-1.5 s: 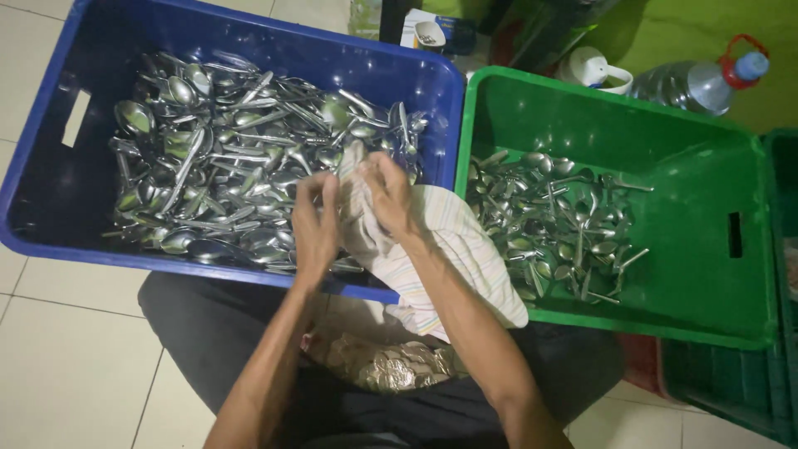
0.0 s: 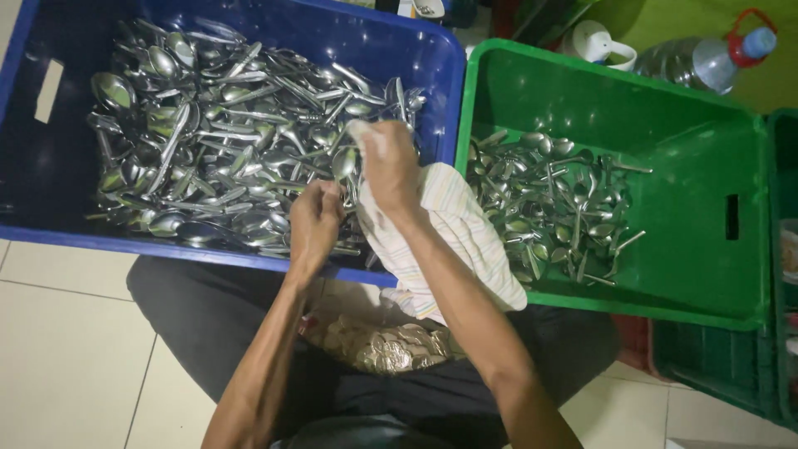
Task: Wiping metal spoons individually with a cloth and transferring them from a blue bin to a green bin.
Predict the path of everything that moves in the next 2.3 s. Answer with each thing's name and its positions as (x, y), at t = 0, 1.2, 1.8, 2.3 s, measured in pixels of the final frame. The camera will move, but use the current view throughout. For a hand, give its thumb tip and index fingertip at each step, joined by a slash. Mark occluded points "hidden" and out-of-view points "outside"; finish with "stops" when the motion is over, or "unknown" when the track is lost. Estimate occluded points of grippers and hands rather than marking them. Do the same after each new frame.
metal spoon: (344, 172) (306, 178) hidden hidden
left hand: (332, 191)/(344, 198) (280, 145)/(312, 149) (304, 146)/(327, 146) (252, 84)/(279, 79)
right hand: (362, 135)/(368, 132) (320, 205)/(320, 191) (322, 186)/(313, 178) (343, 225)/(358, 228)

